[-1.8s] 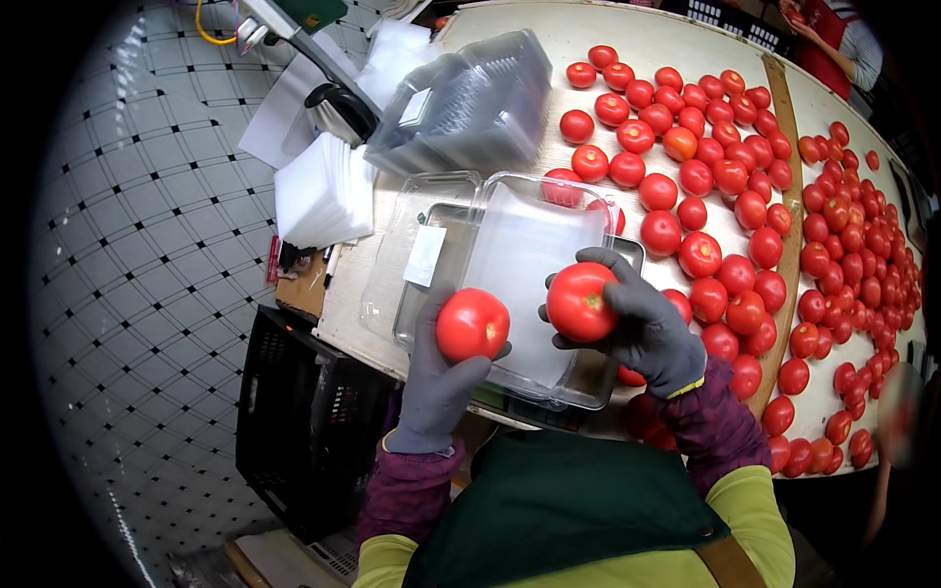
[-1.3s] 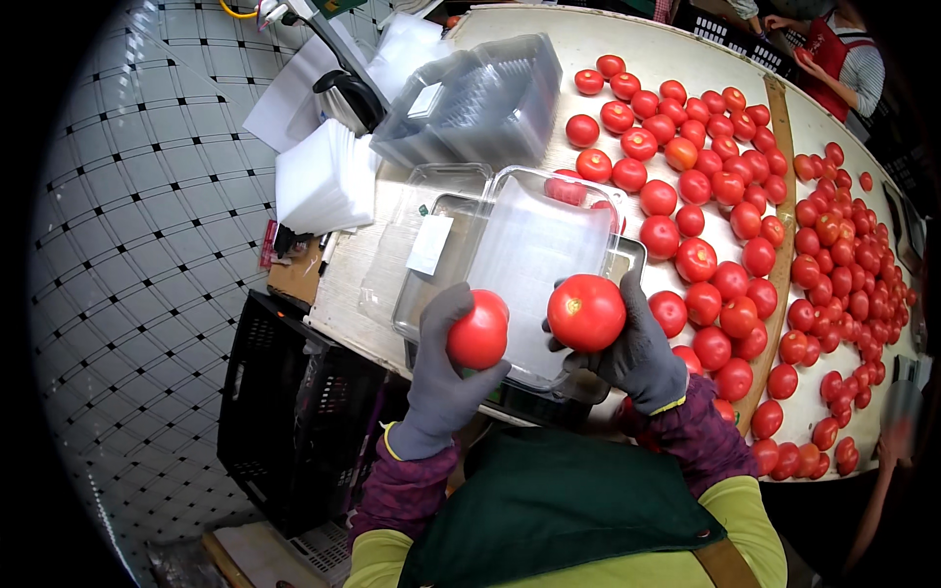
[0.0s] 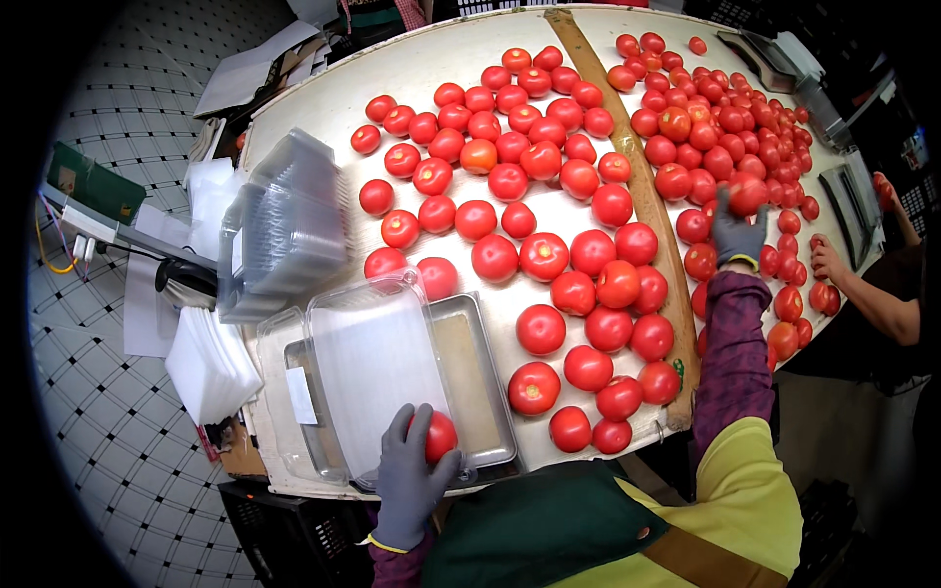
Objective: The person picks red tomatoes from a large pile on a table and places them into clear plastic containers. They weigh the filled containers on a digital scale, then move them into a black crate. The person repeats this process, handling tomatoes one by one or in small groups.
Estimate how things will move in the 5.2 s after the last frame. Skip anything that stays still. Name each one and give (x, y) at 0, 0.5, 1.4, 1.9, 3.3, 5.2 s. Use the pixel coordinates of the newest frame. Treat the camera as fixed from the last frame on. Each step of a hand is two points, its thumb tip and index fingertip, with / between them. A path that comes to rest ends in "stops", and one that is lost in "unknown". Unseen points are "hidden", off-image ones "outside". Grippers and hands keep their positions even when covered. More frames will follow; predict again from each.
red tomato: (435, 437) (435, 444) (435, 445) (427, 435) (382, 441) (393, 451)
red tomato: (507, 182) (493, 183) (471, 184) (742, 185) hidden hidden
left hand: (449, 457)/(423, 413) (452, 462)/(424, 416) (455, 461)/(423, 416) (447, 455)/(426, 413) (387, 460)/(374, 419) (293, 353)/(335, 328)
right hand: (736, 194)/(723, 180) (496, 202)/(494, 173) (465, 199)/(470, 169) (736, 190)/(722, 186) (632, 356)/(632, 346) (394, 227)/(373, 207)

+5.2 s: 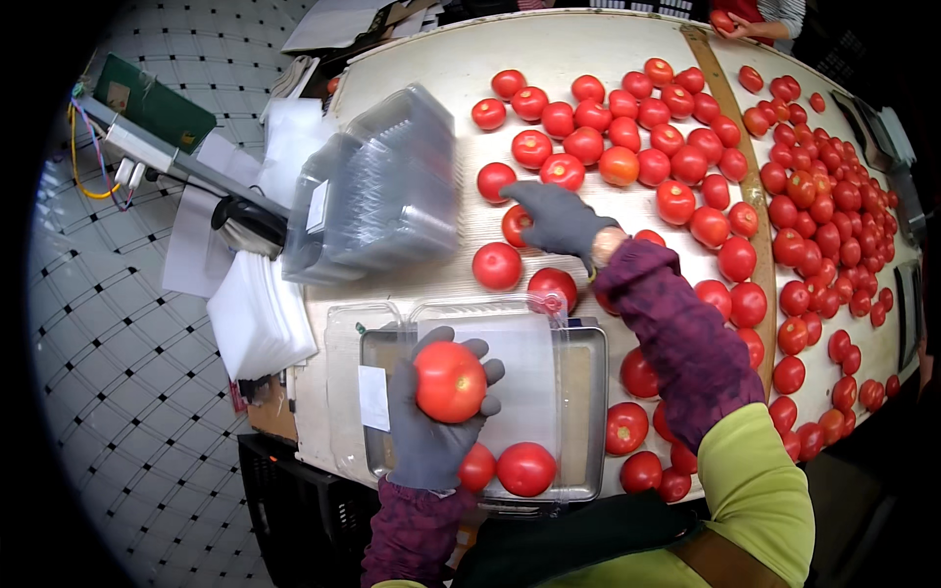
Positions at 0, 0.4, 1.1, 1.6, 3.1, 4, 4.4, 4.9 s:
red tomato: (448, 381) (415, 407) hidden hidden hidden (465, 420) stops
red tomato: (520, 225) (567, 218) (526, 422) (531, 425) (521, 421) stops
red tomato: (496, 182) (496, 182) (496, 182) (520, 190) (473, 404) (462, 365) stops
red tomato: (675, 201) (675, 201) (675, 201) (675, 201) (675, 201) (674, 205) (674, 206) (510, 352)
left hand: (396, 356)/(448, 330) (425, 416)/(412, 360) (500, 439)/(503, 398) (533, 437)/(519, 396) (503, 413)/(475, 361) (480, 379)/(460, 337) (471, 369)/(443, 329) (377, 456)/(347, 422)
right hand: (524, 221)/(504, 193) (576, 237)/(551, 195) (539, 265)/(532, 238) (525, 159)/(507, 168) (624, 456)/(620, 444) (640, 180)/(643, 158) (667, 191)/(659, 190) (506, 388)/(489, 329)

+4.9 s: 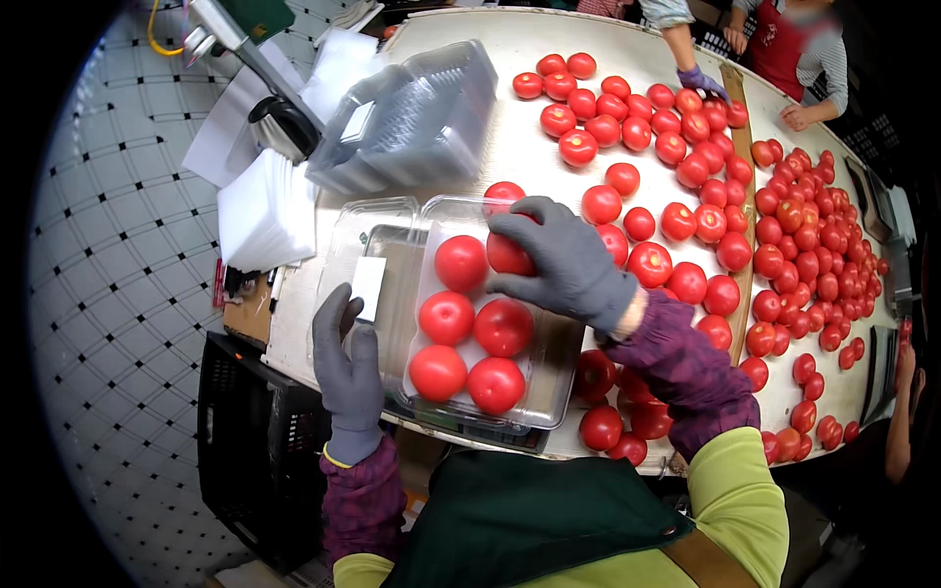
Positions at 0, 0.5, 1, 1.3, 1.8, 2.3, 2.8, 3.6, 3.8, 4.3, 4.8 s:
red tomato: (460, 263) (460, 263) (460, 263) (460, 263) (460, 263) (460, 263) (460, 263) (460, 263) (468, 256) (404, 327) (421, 385)
red tomato: (512, 250) (517, 268) (517, 268) (525, 260) (518, 358) (508, 388) (482, 425) (515, 267) (518, 268) (526, 268) (526, 268)
left hand: (362, 328)/(343, 289) (303, 393)/(292, 373) (294, 384)/(285, 368) (300, 389)/(295, 373) (316, 375)/(313, 355) (349, 383)/(341, 359) (497, 450)/(466, 383) (372, 388)/(364, 367) (385, 395)/(376, 372) (401, 386)/(362, 332) (450, 417)/(393, 348)
right hand: (500, 284)/(500, 222) (598, 307)/(598, 289) (560, 297)/(548, 254) (535, 277)/(511, 232) (572, 380)/(528, 290) (512, 407)/(517, 324) (504, 404)/(485, 372) (498, 266)/(491, 234) (490, 279)/(467, 223) (418, 376)/(395, 284) (427, 394)/(420, 354)

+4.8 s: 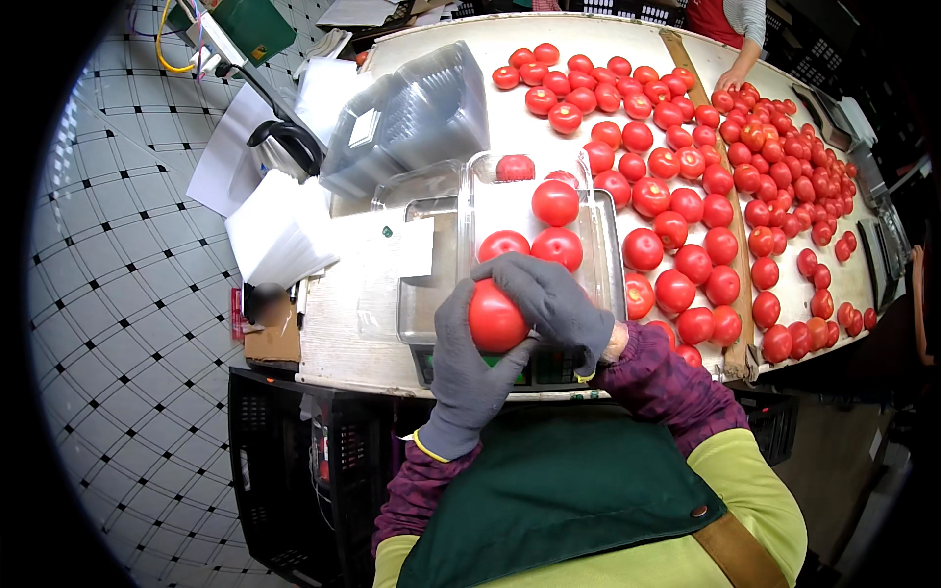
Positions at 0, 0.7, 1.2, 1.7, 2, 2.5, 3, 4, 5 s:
clear plastic clamshell container: (500, 253) (500, 253) (502, 253) (530, 251) (529, 247) (526, 246) (526, 246) (287, 446) (294, 433)
white foam sheet: hidden hidden hidden hidden hidden hidden hidden (219, 268) (255, 224)
red tomato: (497, 315) (509, 201) (505, 205) (505, 205) (505, 205) (505, 205) (505, 205) hidden hidden
left hand: (529, 344)/(465, 281) (386, 354)/(368, 333) (316, 321)/(350, 296) (511, 298)/(506, 258) (507, 298)/(503, 261) (406, 366)/(404, 354) (537, 372)/(516, 351) (280, 481)/(281, 479) (297, 230)/(291, 230)
right hand: (502, 327)/(492, 282) (514, 205)/(513, 188) (614, 330)/(594, 348) (585, 330)/(585, 344) (588, 190)/(587, 220) (615, 132)/(614, 149) (580, 117)/(580, 133) (270, 405)/(277, 405) (470, 120)/(471, 123)

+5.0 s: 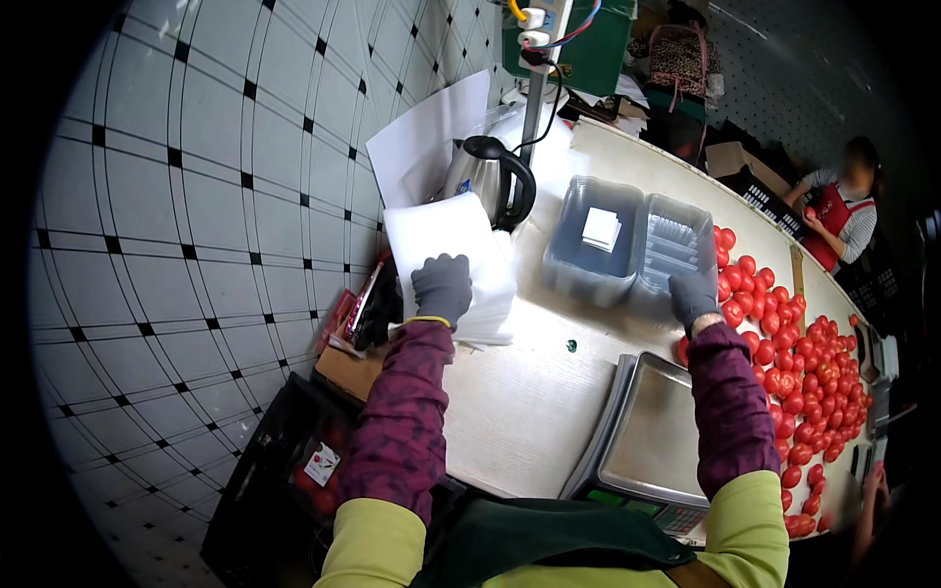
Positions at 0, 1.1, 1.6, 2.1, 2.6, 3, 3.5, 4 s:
clear plastic clamshell container: (632, 243) (673, 418) (682, 421) (668, 421) (659, 427) (686, 421) stops
white foam sheet: (438, 247) (702, 424) (693, 422) (694, 420) (678, 425) (700, 419) stops
red tomato: (759, 309) (759, 309) (759, 309) (759, 309) (741, 312) (778, 389) (742, 429) (738, 445)
red tomato: hidden (782, 358) (782, 358) (782, 358) (782, 358) (782, 358) (768, 357) (772, 406)
left hand: (470, 280)/(459, 273) (677, 461)/(676, 445) (678, 474)/(694, 422) (689, 470)/(699, 438) (686, 473)/(692, 442) (732, 456)/(743, 407) (722, 405)/(729, 408) (736, 445)/(713, 420)
right hand: (680, 284)/(677, 285) (693, 510)/(695, 494) (716, 502)/(727, 483) (741, 360)/(743, 349) (730, 322)/(732, 302) (774, 387)/(760, 377) (760, 368)/(770, 346) (793, 389)/(769, 385)

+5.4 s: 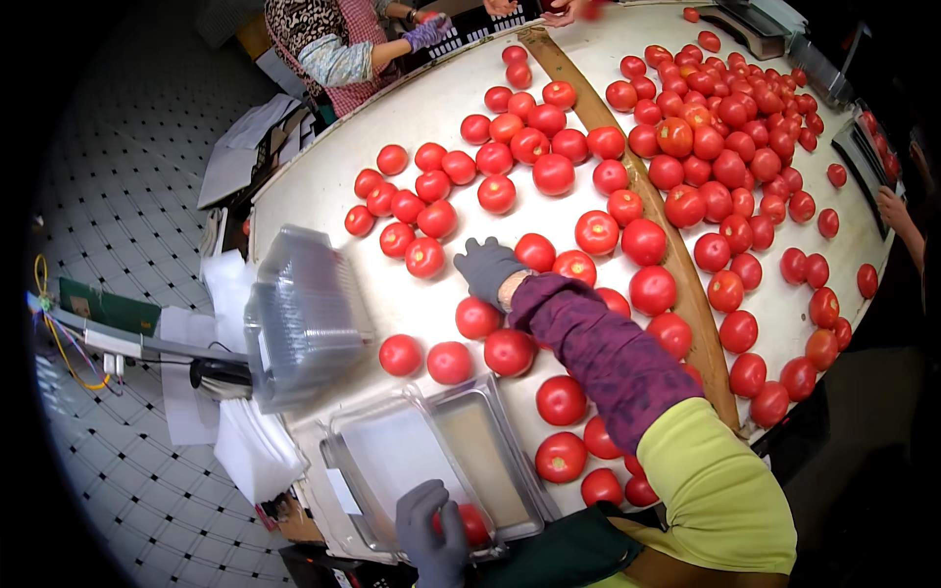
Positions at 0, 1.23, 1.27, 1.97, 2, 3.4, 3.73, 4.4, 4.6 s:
orange-red tomato: hidden (360, 503) (366, 505) (401, 490) (399, 491) hidden (401, 491) stops
red tomato: (497, 194) (471, 310) (456, 346) (440, 486) stops
red tomato: (494, 159) (494, 159) (494, 159) (494, 159) (494, 159) (413, 473) (355, 463) (379, 437) (379, 437)
red tomato: (459, 166) (459, 166) (459, 166) (459, 166) (459, 166) (462, 182) (422, 391) (416, 404) (416, 404)
left hand: (448, 506)/(441, 489) (348, 516)/(328, 481) (367, 516)/(333, 485) (425, 504)/(397, 473) (423, 503)/(396, 471) (364, 472)/(405, 440) (375, 469)/(327, 443) (362, 580)/(372, 562) (364, 564)/(372, 541)
right hand: (474, 282)/(466, 266) (475, 336)/(455, 291) (460, 387)/(433, 332) (474, 420)/(461, 392) (476, 418)/(463, 390) (467, 150)/(455, 170) (422, 421)/(384, 366) (576, 451)/(553, 447) (529, 529)/(525, 527)

